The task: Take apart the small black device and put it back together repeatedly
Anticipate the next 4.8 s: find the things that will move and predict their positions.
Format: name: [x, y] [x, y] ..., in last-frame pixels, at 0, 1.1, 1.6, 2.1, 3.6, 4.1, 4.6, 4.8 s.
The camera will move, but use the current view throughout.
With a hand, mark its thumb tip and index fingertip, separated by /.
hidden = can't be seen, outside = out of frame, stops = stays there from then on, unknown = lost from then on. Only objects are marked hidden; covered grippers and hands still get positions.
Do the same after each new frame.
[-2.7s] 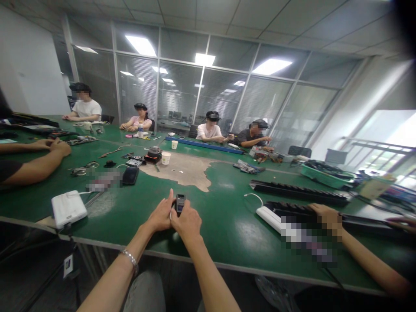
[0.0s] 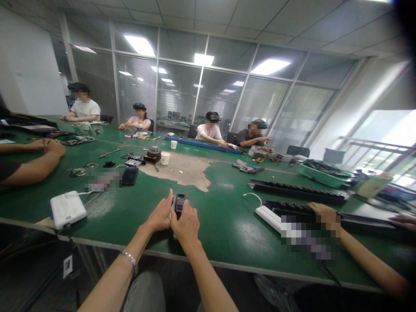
small black device cover: [180, 205] [197, 206] [197, 207] [188, 198] [198, 197] [198, 207] [196, 205] [190, 196]
right hand: [176, 211]/[186, 200] [196, 211]/[206, 201] [195, 214]/[205, 204] [187, 202]/[196, 192] [195, 202]/[207, 194] [195, 214]/[207, 205] [194, 209]/[205, 199] [188, 201]/[198, 191]

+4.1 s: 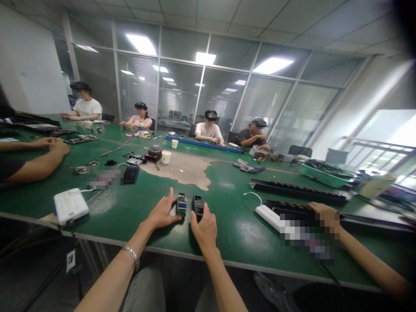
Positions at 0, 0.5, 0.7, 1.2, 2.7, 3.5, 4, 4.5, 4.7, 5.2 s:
small black device cover: [198, 205] [196, 203] [190, 194] [182, 198] [198, 204] [193, 199] [184, 195] [181, 202] stops
right hand: [195, 212]/[206, 203] [194, 207]/[205, 198] [188, 199]/[198, 190] [179, 202]/[190, 191] [196, 209]/[207, 202] [192, 204]/[203, 195] [183, 199]/[194, 189] [179, 207]/[190, 195] [177, 211]/[189, 199] [179, 206]/[191, 196]

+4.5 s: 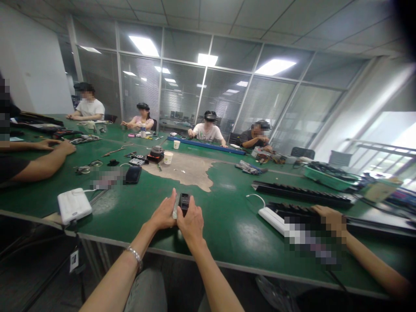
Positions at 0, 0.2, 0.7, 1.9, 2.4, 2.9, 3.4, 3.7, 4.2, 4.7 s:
small black device cover: [184, 204] [184, 204] [185, 202] [200, 207] [191, 197] [185, 202] [183, 204] [188, 196] [200, 206] [199, 207]
right hand: [182, 208]/[193, 196] [180, 212]/[192, 200] [182, 208]/[194, 197] [198, 213]/[209, 204] [189, 202]/[200, 192] [182, 208]/[193, 195] [180, 210]/[194, 198] [187, 201]/[200, 191] [198, 212]/[209, 202] [197, 212]/[208, 202]

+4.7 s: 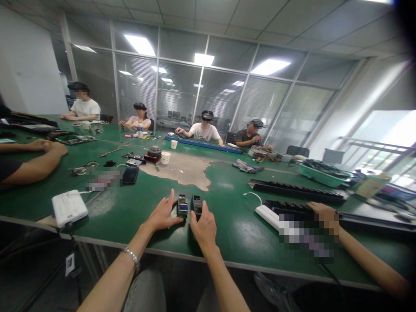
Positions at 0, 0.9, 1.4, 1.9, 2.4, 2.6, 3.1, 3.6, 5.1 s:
small black device cover: [197, 206] [183, 201] [181, 203] [186, 195] [197, 206] [196, 207] [196, 201] [185, 198] [192, 196]
right hand: [195, 212]/[205, 201] [180, 206]/[192, 194] [179, 208]/[192, 196] [185, 200]/[199, 190] [196, 211]/[208, 202] [195, 212]/[206, 202] [194, 205]/[205, 196] [183, 201]/[195, 192] [189, 201]/[200, 194]

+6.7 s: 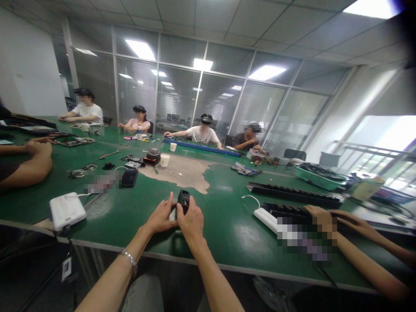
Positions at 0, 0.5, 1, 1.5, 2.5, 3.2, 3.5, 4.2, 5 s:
small black device cover: [183, 201] [180, 206] [181, 206] [198, 207] [191, 200] [180, 207] [181, 206] [192, 198] [197, 208]
right hand: [181, 205]/[192, 197] [177, 215]/[188, 203] [179, 209]/[189, 200] [197, 211]/[208, 203] [191, 207]/[202, 198] [179, 213]/[191, 201] [177, 211]/[191, 201] [192, 202]/[205, 194] [196, 214]/[209, 205]

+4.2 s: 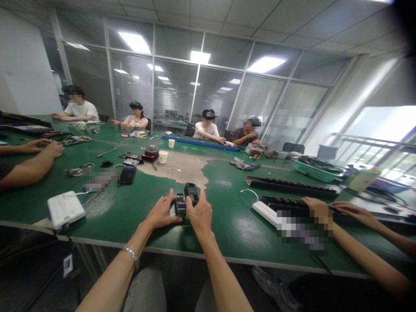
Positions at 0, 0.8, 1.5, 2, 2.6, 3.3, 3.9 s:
small black device cover: [191, 193] [196, 203] [184, 195] [180, 202] [180, 201] [197, 204] [197, 201]
right hand: [191, 198]/[203, 189] [195, 209]/[208, 200] [184, 197]/[197, 188] [178, 208]/[191, 196] [178, 205]/[191, 194] [198, 209]/[210, 200] [196, 206]/[208, 197]

